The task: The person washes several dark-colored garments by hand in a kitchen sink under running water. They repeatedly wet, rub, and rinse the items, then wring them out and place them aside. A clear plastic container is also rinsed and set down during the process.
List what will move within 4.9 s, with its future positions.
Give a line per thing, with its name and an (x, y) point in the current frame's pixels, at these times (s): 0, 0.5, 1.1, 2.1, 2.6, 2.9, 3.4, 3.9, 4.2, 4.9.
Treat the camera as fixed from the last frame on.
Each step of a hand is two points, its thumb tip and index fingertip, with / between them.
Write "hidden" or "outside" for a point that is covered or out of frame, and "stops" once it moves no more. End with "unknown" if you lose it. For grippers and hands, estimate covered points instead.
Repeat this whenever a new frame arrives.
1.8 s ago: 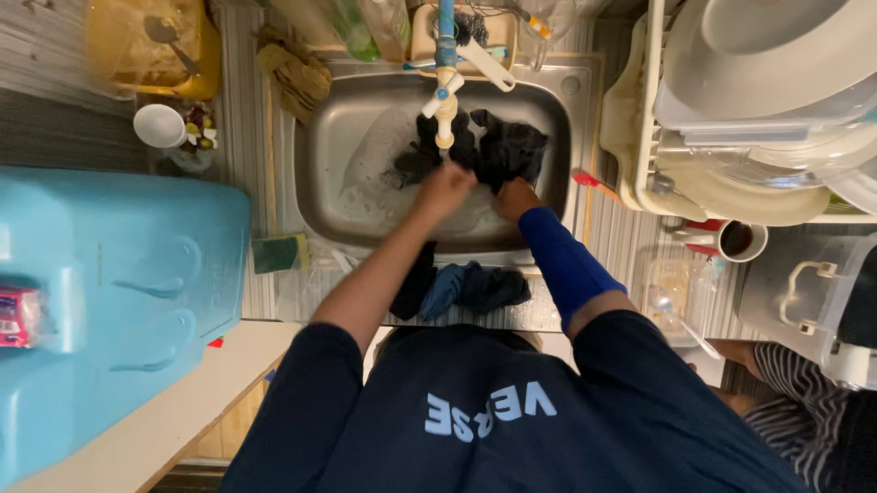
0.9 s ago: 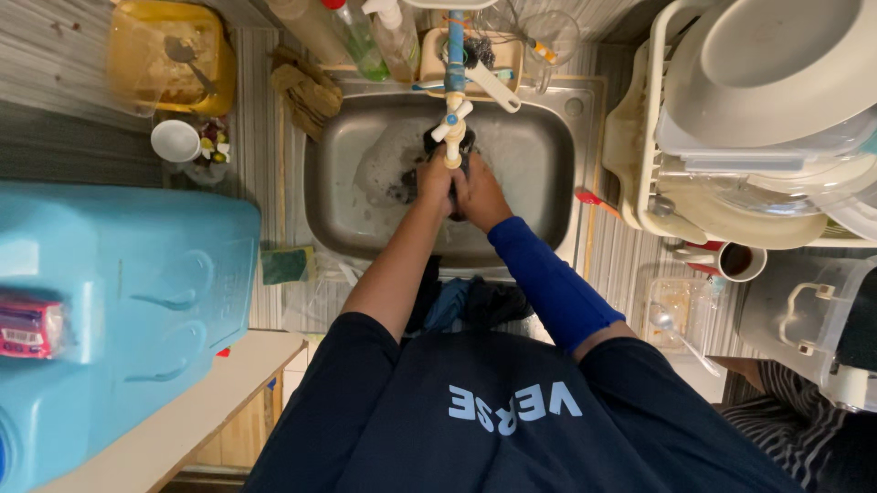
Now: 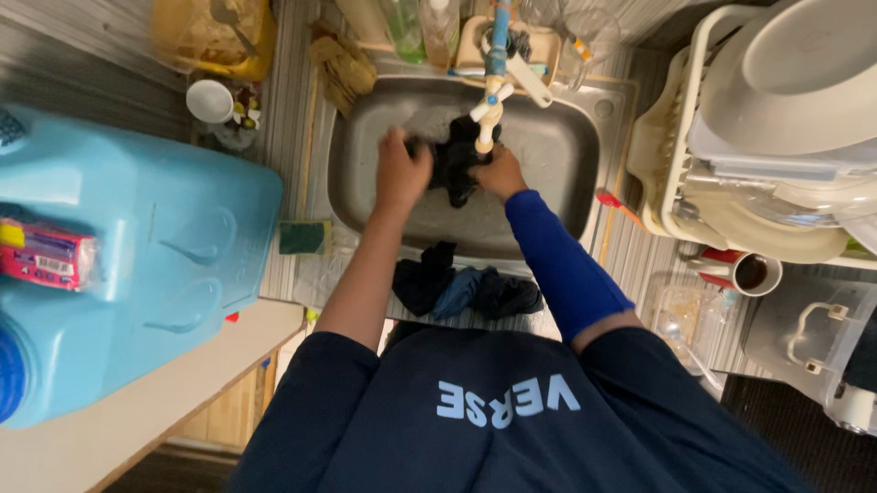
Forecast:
black garment: (452, 162) (481, 169) (489, 177) (629, 241) (625, 251) stops
dark gray garment: (447, 157) (447, 157) (447, 157) (473, 141) (490, 136) (470, 146) (469, 155) (513, 175) (495, 151) (462, 170)
left hand: (429, 147)/(411, 133) (469, 188)/(458, 161) (479, 155)/(484, 156) (476, 169)/(458, 152) (494, 131)/(488, 131) (460, 118)/(451, 131) (433, 147)/(429, 151) (493, 126)/(490, 140) (487, 133)/(490, 140) (448, 133)/(478, 153)
right hand: (469, 171)/(474, 157) (522, 163)/(513, 170) (496, 168)/(498, 173) (584, 266)/(616, 248) (517, 186)/(529, 158) (476, 178)/(484, 152) (490, 141)/(507, 123) (528, 199)/(533, 189) (484, 189)/(520, 129) (460, 200)/(455, 174)

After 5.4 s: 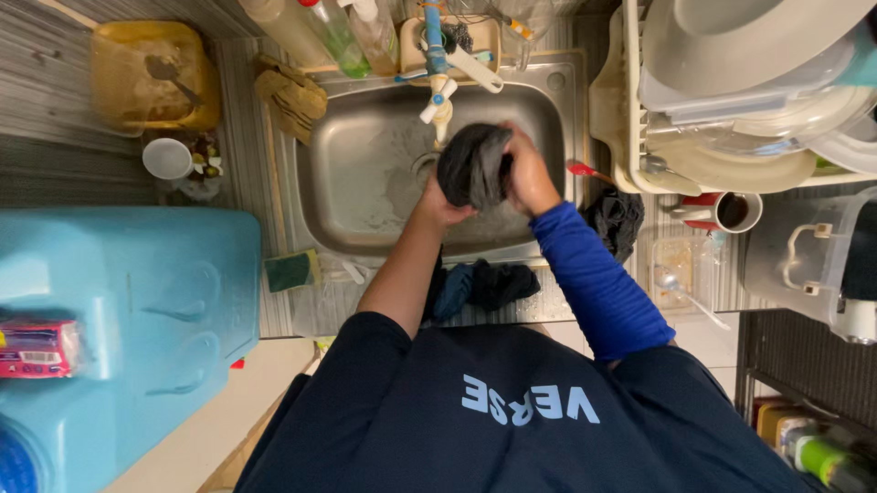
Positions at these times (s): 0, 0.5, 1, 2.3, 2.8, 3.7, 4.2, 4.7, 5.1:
dark gray garment: (474, 164) (504, 159) (483, 172) (540, 276) hidden hidden hidden hidden hidden
bundle of black and blue garments: (480, 286) (480, 286) (480, 286) (482, 301) (492, 275) (452, 180) (432, 158) (456, 152) (454, 151)
left hand: (447, 151)/(478, 158) (468, 158)/(475, 147) (498, 159)/(477, 156) (455, 345)/(445, 274) (485, 275)/(475, 240) (418, 160)/(446, 166) (406, 142)/(431, 145) (433, 115)/(457, 113) (429, 112)/(449, 110)
right hand: (510, 141)/(493, 129) (562, 138)/(533, 120) (504, 148)/(505, 140) (520, 304)/(559, 243) (490, 284)/(507, 234) (455, 159)/(450, 130) (436, 148)/(442, 106) (519, 170)/(520, 142) (595, 222)/(609, 208)

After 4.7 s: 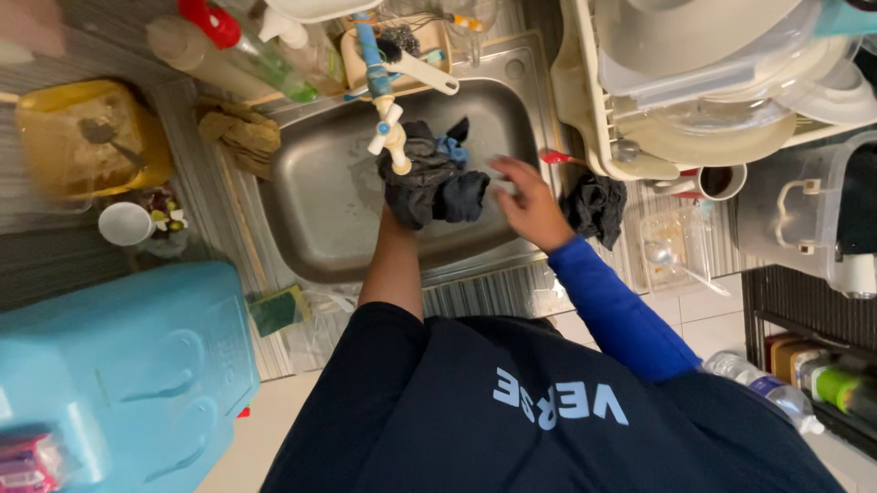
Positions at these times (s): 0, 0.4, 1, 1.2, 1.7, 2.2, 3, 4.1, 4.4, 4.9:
black garment: (595, 207) (588, 204) (442, 161) hidden hidden hidden hidden hidden hidden hidden
bundle of black and blue garments: (432, 178) (429, 177) (408, 188) (426, 187) stops
clear plastic container: (323, 326) (323, 326) (342, 320) (347, 318) (362, 313) (425, 196) (426, 169) (429, 170) (431, 153) (440, 195)
left hand: (401, 144)/(425, 136) (396, 140)/(416, 134) (394, 180)/(395, 176) (419, 194)/(429, 192) (331, 343)/(315, 321) (395, 232)/(379, 219) (395, 204)/(391, 203) (400, 211)/(385, 188) (406, 194)/(387, 171) (408, 219)/(406, 226)
right hand: (498, 192)/(494, 164) (585, 220)/(595, 204) (447, 202)/(447, 186) (434, 193)/(427, 190) (437, 201)/(432, 204) (489, 191)/(481, 194) (519, 207)/(512, 210) (490, 242)/(485, 225) (489, 241)/(488, 214) (494, 234)/(491, 235)

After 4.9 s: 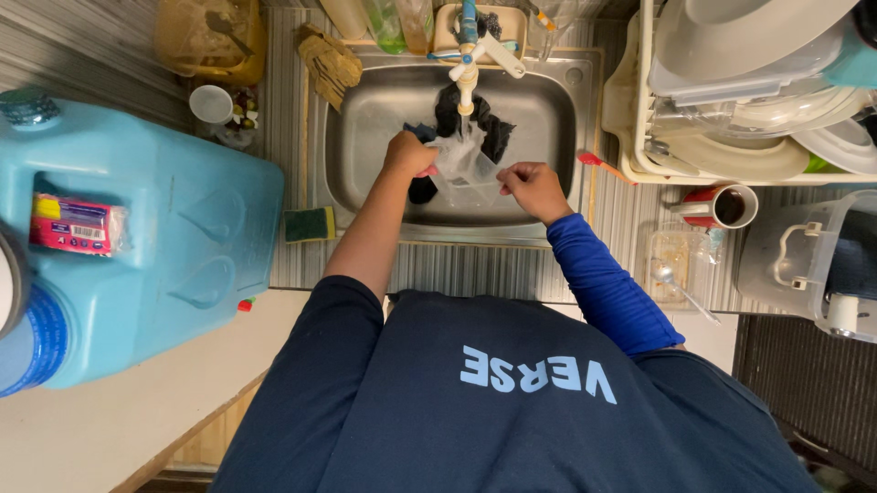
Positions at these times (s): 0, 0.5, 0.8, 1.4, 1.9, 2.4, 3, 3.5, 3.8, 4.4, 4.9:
clear plastic container: (465, 171) (451, 163) (415, 109) (395, 61) (407, 146) (459, 134) (456, 126) (450, 129) (451, 139) (426, 115) (400, 92)
left hand: (433, 152)/(429, 159) (423, 149)/(418, 147) (395, 109)/(379, 88) (373, 99)/(366, 91) (382, 147)/(364, 140) (440, 132)/(429, 130) (438, 135)/(428, 129) (425, 137)/(413, 134) (417, 136)/(408, 133) (396, 117)/(383, 112) (394, 109)/(373, 99)
right hand: (504, 175)/(501, 179) (487, 185)/(487, 182) (488, 170)/(487, 166) (452, 160)/(451, 150) (449, 140)/(445, 139) (476, 114)/(469, 112) (473, 113)/(470, 110) (472, 123)/(469, 121) (471, 120)/(471, 122) (425, 154)/(422, 128) (412, 147)/(401, 116)

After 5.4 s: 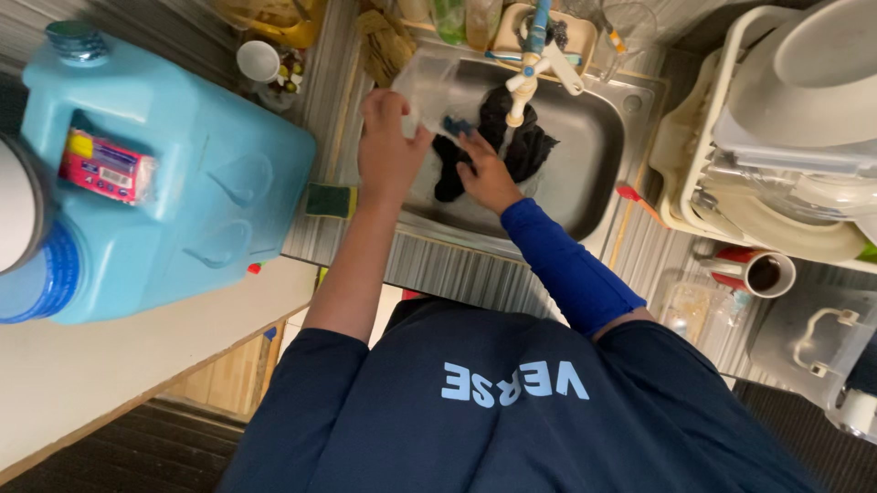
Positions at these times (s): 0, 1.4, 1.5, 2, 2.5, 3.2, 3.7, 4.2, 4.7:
bundle of black and blue garments: (499, 142) (523, 128) (519, 129) (510, 132) (483, 142) (509, 130) (505, 135) (501, 148) (505, 132)
clear plastic container: (423, 89) (659, 81) (657, 85) (606, 147) (574, 142) (645, 101) (638, 77) stops
left hand: (421, 129)/(402, 114) (531, 121)/(527, 125) (532, 121)/(529, 126) (530, 130)/(527, 131) (531, 127)/(531, 124) (516, 122)/(517, 128) (494, 123)/(492, 121) (488, 147)/(482, 132) (495, 143)/(487, 109)
right hand: (461, 167)/(462, 134) (645, 114)/(628, 119) (644, 117)/(624, 120) (599, 178)/(595, 185) (577, 183)/(585, 191) (643, 141)/(632, 140) (501, 146)/(504, 139) (500, 172)/(509, 142) (496, 172)/(514, 123)

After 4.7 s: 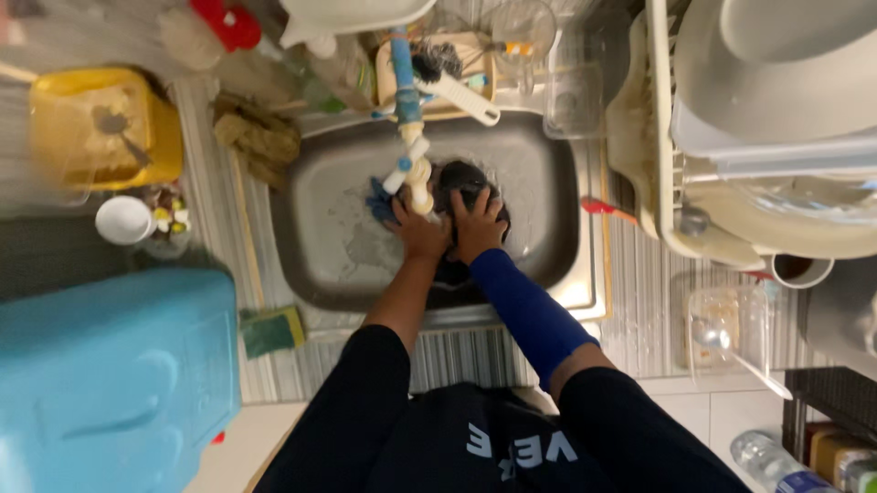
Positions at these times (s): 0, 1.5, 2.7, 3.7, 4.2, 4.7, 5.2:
bundle of black and blue garments: (449, 210) (464, 238) (469, 227) (458, 213) (460, 186) (453, 243) (444, 246)
left hand: (445, 214)/(422, 182) (452, 253)/(443, 237) (452, 196)/(447, 197) (501, 227)/(476, 185) (480, 158)/(459, 161) (438, 243)/(429, 222) (361, 218)/(369, 248)
right hand: (458, 246)/(457, 189) (473, 250)/(484, 237) (478, 247)/(479, 215) (469, 278)/(473, 260) (477, 251)/(494, 201) (466, 282)/(475, 238) (449, 235)/(444, 230)

